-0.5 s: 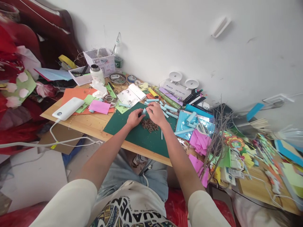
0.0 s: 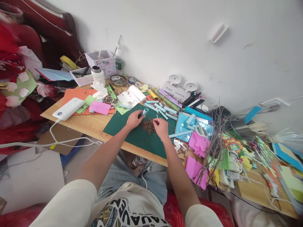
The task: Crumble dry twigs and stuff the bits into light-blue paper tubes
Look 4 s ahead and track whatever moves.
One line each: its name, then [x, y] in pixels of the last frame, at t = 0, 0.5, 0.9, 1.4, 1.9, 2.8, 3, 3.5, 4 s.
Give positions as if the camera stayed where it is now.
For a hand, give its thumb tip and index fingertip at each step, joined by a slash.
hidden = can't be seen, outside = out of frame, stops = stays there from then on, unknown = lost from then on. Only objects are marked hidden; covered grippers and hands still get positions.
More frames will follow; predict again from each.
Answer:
right hand: [154, 122]/[151, 122] [153, 114]/[152, 112] [148, 109]/[146, 110] [152, 120]/[149, 121] [156, 120]/[154, 120] [150, 112]/[146, 111] [147, 114]/[145, 114] [148, 111]/[147, 113] [152, 123]/[150, 124]

